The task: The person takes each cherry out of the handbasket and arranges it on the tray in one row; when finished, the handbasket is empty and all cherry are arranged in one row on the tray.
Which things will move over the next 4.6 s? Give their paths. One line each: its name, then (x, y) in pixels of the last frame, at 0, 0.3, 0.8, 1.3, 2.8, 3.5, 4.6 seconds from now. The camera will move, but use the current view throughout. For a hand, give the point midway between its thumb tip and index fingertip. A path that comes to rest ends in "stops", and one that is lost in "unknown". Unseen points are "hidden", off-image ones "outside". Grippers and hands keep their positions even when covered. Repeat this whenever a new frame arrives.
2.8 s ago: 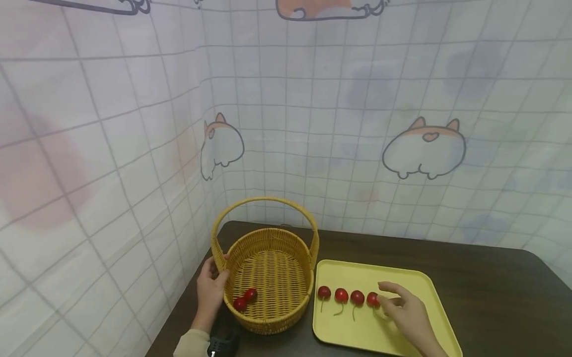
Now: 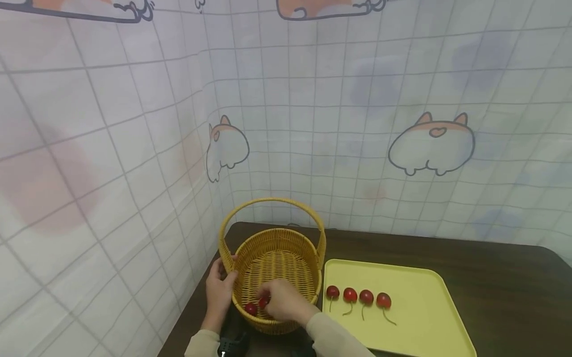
dark red cherry: (264, 302) (263, 291) (283, 279) (321, 292) (403, 300) (400, 304) (399, 303)
right hand: (263, 299) (257, 288) (277, 276) (316, 287) (393, 294) (393, 298) (400, 286)

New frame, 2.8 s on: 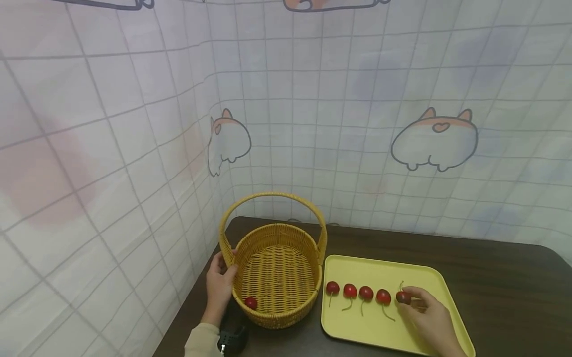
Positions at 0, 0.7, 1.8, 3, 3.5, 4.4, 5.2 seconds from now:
red cherry: (250, 302) (250, 302) (250, 302) (250, 302) (250, 302) hidden (290, 275)
right hand: (393, 291) (393, 295) (400, 283) (267, 284) (255, 289) (253, 300) (284, 268)

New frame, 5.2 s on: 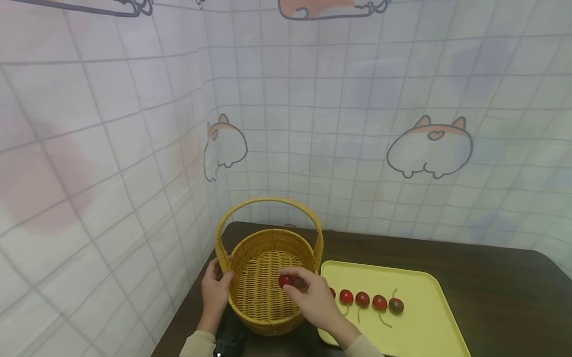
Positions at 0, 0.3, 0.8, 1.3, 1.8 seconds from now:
red cherry: (286, 282) (313, 284) (369, 300) (408, 299) (416, 307)
right hand: (280, 275) (310, 277) (360, 292) (399, 290) (410, 296)

